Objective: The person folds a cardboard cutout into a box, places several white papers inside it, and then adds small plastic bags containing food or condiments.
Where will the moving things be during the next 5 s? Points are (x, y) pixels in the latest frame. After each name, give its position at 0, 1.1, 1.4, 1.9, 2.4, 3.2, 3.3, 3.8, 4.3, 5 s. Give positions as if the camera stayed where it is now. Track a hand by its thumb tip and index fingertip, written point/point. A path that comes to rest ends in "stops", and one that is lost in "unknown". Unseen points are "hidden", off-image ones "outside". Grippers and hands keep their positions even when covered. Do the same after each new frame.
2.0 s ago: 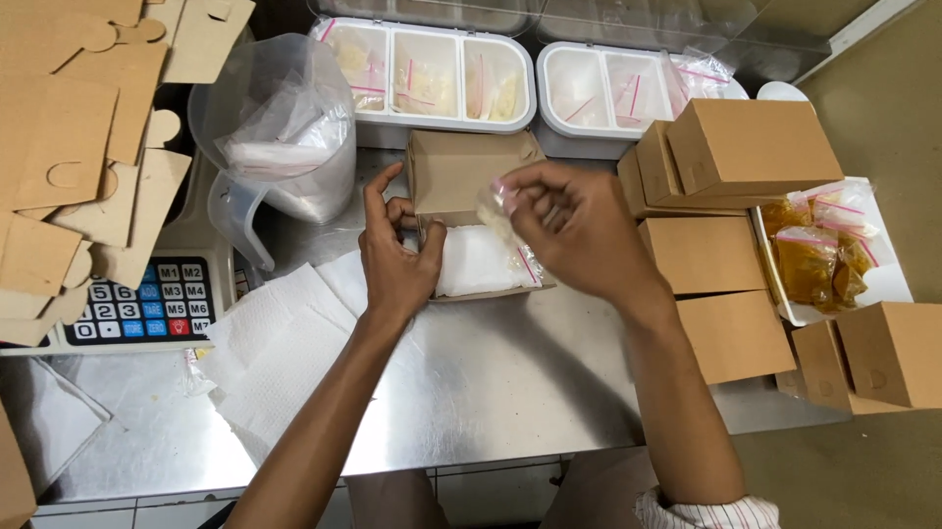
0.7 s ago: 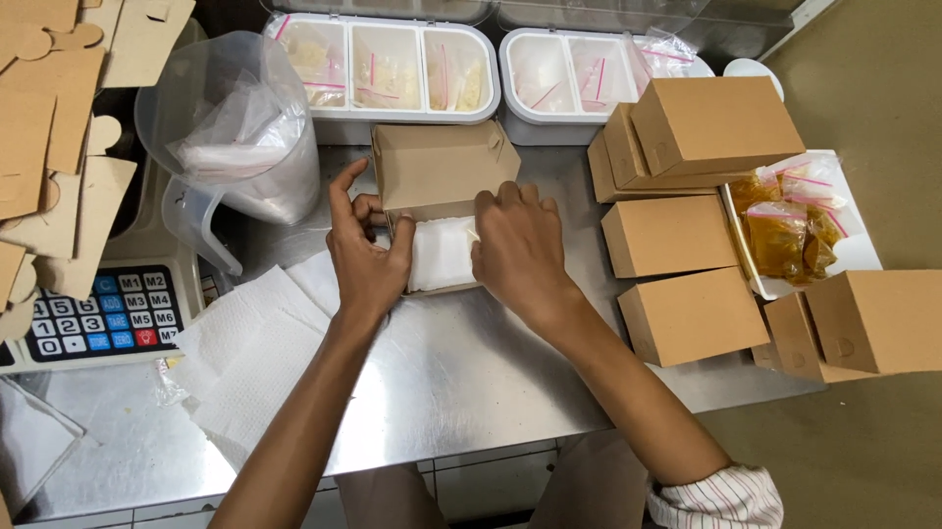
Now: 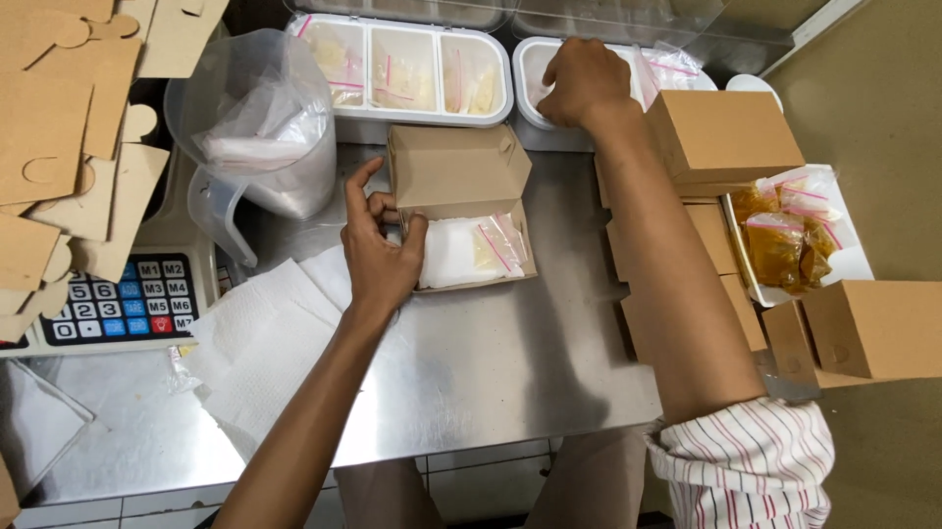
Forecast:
small zip bag of white powder: hidden (507, 149) (459, 229) (451, 254) (452, 266) (430, 257) stops
left hand: (413, 218)/(382, 163) (415, 220)/(383, 163) (411, 218)/(380, 163) (413, 214)/(383, 163) (411, 213)/(382, 164) (397, 217)/(384, 164) stops
right hand: (552, 108)/(547, 82) (522, 151)/(517, 134) (486, 229)/(477, 214) (479, 247)/(465, 246) (472, 247)/(451, 251) (450, 230)/(469, 255) (458, 238)/(469, 260) (434, 244)/(425, 247) (460, 218)/(444, 212) (575, 90)/(571, 100)

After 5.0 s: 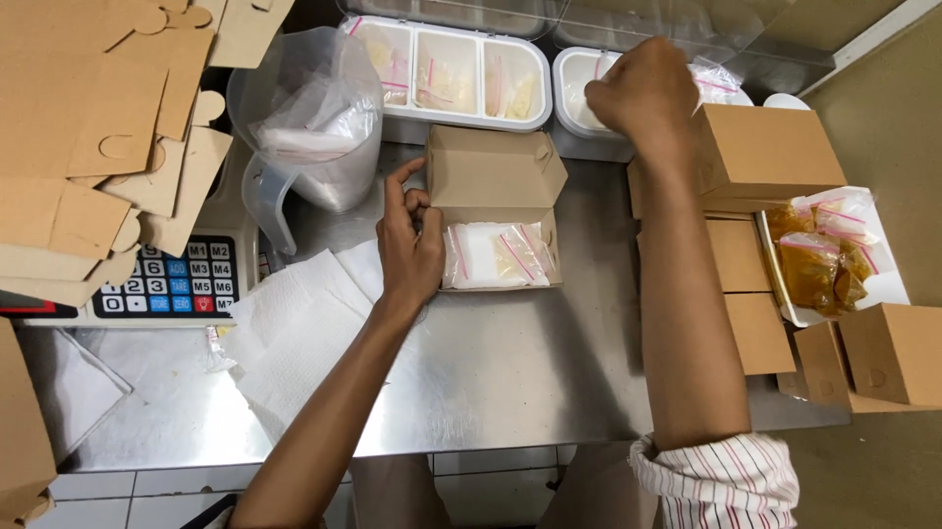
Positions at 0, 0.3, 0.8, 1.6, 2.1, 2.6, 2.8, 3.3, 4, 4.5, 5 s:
brown cardboard box with hinged lid: (495, 210) (493, 207) (496, 207) (494, 208) (491, 212) (482, 214) (488, 216) (479, 224) (482, 226) (492, 227) (502, 228)
small clear zip bag of seasoning: (606, 71) (553, 138) (514, 228) (490, 245) (480, 248) (483, 258) stops
small bag of amber sauce: hidden hidden hidden hidden hidden hidden hidden hidden (790, 246) (914, 229) (659, 224)
left hand: (425, 214)/(424, 166) (425, 212)/(423, 165) (429, 216)/(422, 164) (430, 218)/(423, 166) (427, 213)/(423, 161) (422, 213)/(422, 165) (436, 216)/(431, 168) (425, 217)/(432, 170) (430, 218)/(436, 171) stops
right hand: (613, 97)/(607, 106) (585, 118)/(581, 128) (512, 238)/(508, 243) (499, 253)/(501, 207) (474, 265)/(459, 251) (662, 278)/(656, 253) (892, 249)/(883, 235) (827, 262)/(897, 284) (785, 263)/(815, 266) outside (693, 205)/(661, 200)

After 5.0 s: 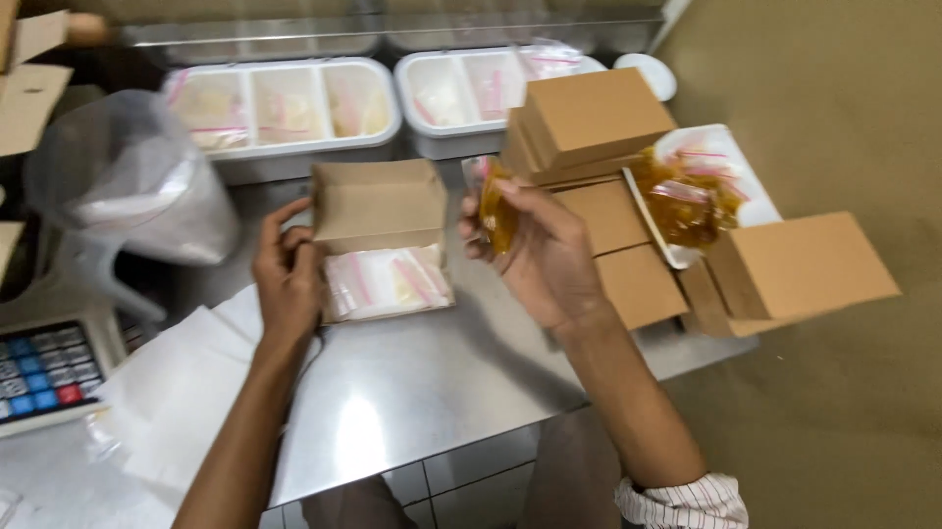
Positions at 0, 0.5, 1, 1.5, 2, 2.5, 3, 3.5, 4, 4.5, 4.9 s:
brown cardboard box with hinged lid: (381, 241) (383, 235) (385, 234) (386, 232) (387, 229) (377, 224) (379, 227) (382, 227) (374, 235) (351, 262) (347, 263)
small bag of amber sauce: (495, 206) (438, 231) (394, 252) (382, 263) (380, 275) (361, 288) stops
left hand: (310, 250)/(304, 203) (317, 245)/(312, 199) (319, 248)/(313, 199) (321, 247)/(314, 199) (324, 248)/(311, 196) (308, 244)/(298, 188) (255, 230)/(243, 168) (425, 314)/(307, 234) (439, 318)/(298, 276) (430, 336)/(287, 309) (426, 339)/(283, 306)
right hand: (504, 183)/(476, 185) (411, 225)/(387, 226) (392, 253)/(383, 237) (384, 257)/(375, 240) (380, 291)/(370, 257) (427, 206)/(462, 159) (453, 190)/(441, 172) (449, 194)/(452, 172) (443, 219)/(438, 181) (420, 263)/(403, 217) (422, 266)/(402, 218)

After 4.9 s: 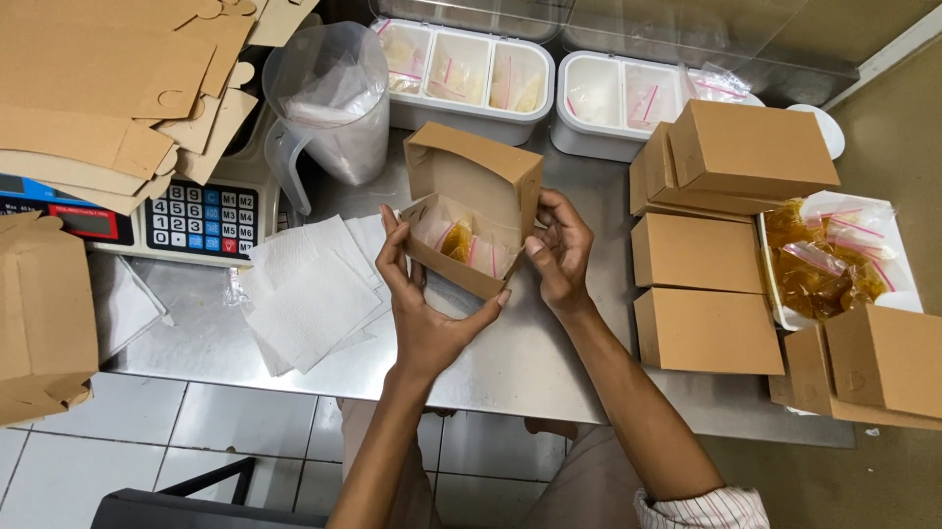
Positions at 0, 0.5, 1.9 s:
brown cardboard box with hinged lid: (468, 212) (483, 208) (447, 234)
left hand: (513, 300)/(408, 228) (515, 302)/(416, 222) (489, 280)/(420, 225)
right hand: (529, 236)/(523, 191) (529, 239)/(541, 189) (486, 272)/(468, 206)

